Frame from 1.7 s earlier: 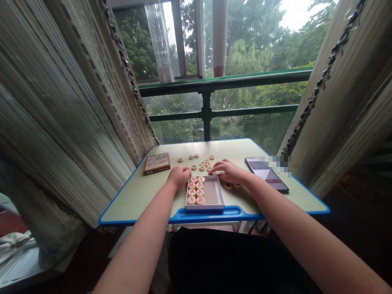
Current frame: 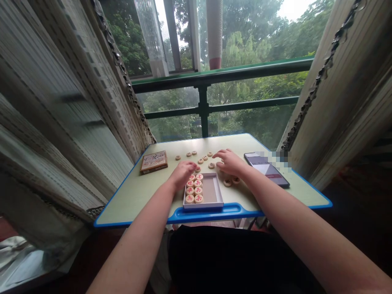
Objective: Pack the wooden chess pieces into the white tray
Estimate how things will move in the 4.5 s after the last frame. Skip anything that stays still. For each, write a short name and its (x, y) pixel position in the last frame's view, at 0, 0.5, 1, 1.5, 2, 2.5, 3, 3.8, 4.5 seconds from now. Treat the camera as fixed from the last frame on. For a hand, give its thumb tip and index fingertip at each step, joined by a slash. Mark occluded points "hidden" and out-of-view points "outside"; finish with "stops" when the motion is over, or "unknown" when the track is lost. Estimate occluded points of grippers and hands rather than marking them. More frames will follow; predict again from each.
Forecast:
round wooden chess piece: (178, 158) (178, 158) (181, 159) (184, 160) (187, 162) (190, 162) hidden hidden hidden
left hand: (195, 162)/(201, 169) (196, 162)/(199, 163) (185, 155)/(179, 151) (178, 152)/(177, 146) (182, 160)/(189, 153) (187, 164)/(193, 159) (192, 164)/(195, 160) (201, 156)/(199, 149) (199, 160)/(202, 164)

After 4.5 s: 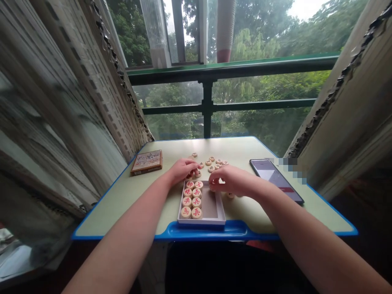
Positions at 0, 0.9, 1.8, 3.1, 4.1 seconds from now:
left hand: (199, 165)/(202, 170) (187, 174)/(198, 171) (190, 175)/(195, 175) (189, 179)/(200, 174) (199, 173)/(201, 167)
right hand: (213, 187)/(212, 189) (213, 193)/(216, 189) (213, 188)/(215, 189) (218, 162)/(218, 167) (221, 167)/(215, 164)

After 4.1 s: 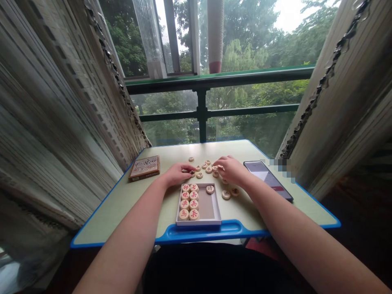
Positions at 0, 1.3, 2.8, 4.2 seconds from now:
round wooden chess piece: (210, 189) (201, 168) (204, 170) (208, 189)
left hand: (196, 176)/(198, 170) (203, 172)/(206, 163) (205, 174)/(208, 168) (179, 156)/(181, 159)
right hand: (217, 169)/(211, 167) (202, 168)/(202, 165) (204, 174)/(201, 169) (209, 178)/(209, 175)

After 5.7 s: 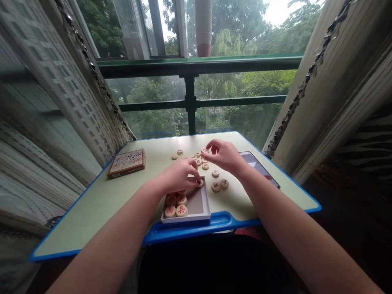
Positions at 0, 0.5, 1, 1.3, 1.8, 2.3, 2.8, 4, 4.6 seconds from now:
round wooden chess piece: (205, 152) (202, 155) (200, 180) stops
left hand: (201, 184)/(200, 183) (200, 182)/(200, 182) (192, 170)/(190, 176) (191, 169)/(188, 174) (187, 167)/(186, 172) (182, 161)/(186, 164) (183, 165)/(188, 166) (178, 162)/(186, 163) (182, 162)/(187, 163)
right hand: (202, 154)/(207, 152) (201, 156)/(205, 155) (201, 186)/(201, 178) (199, 188)/(202, 179) (200, 186)/(198, 180) (201, 176)/(198, 172) (208, 168)/(207, 164) (215, 159)/(206, 158) (203, 165)/(200, 164)

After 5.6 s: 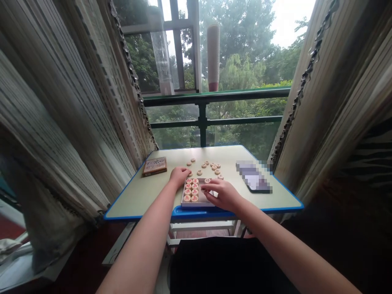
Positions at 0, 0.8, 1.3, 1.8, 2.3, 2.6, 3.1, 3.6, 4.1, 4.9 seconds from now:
right hand: (206, 194)/(200, 190) (208, 197)/(201, 193) (207, 193)/(205, 191) (209, 190)/(207, 189) (217, 179)/(214, 180) (221, 184)/(219, 181) (219, 170)/(215, 171) (221, 176)/(214, 172) (218, 173)/(216, 171) (218, 171)/(216, 170)

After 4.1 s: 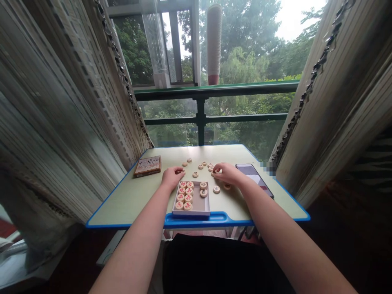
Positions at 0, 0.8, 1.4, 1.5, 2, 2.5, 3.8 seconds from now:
round wooden chess piece: hidden hidden hidden hidden hidden (210, 171) (203, 192)
left hand: (185, 173)/(184, 169) (184, 174)/(183, 168) (188, 173)/(186, 169) (189, 173)/(187, 169) (187, 169)/(189, 169) (198, 176)/(199, 174) (201, 171)/(202, 166)
right hand: (215, 175)/(213, 173) (215, 172)/(213, 171) (231, 169)/(223, 162) (229, 170)/(220, 163) (212, 175)/(210, 173) (209, 174)/(207, 172) (203, 178)/(200, 170)

